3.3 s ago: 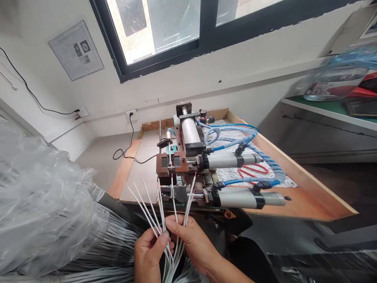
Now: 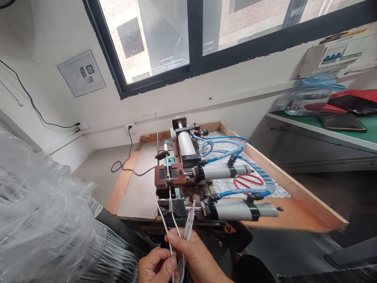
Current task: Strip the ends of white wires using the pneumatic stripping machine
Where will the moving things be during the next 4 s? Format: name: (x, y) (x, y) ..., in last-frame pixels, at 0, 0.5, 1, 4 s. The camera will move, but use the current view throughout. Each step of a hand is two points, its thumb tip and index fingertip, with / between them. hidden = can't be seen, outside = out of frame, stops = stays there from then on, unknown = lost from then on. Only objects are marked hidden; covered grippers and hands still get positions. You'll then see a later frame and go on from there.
thick plastic-wrapped bundle of white wires: (99, 248) (99, 248) (99, 248) outside
right hand: (170, 232)/(170, 241) (174, 223)/(175, 235) (176, 226)/(171, 233) outside/(116, 264)

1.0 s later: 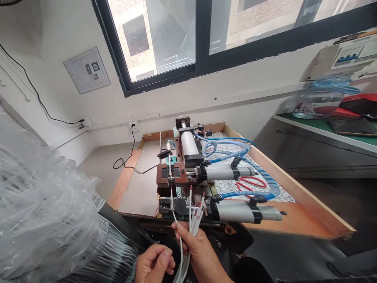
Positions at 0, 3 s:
thick plastic-wrapped bundle of white wires: (103, 242) outside
right hand: (177, 223)/(172, 230) (123, 282)/(117, 256)

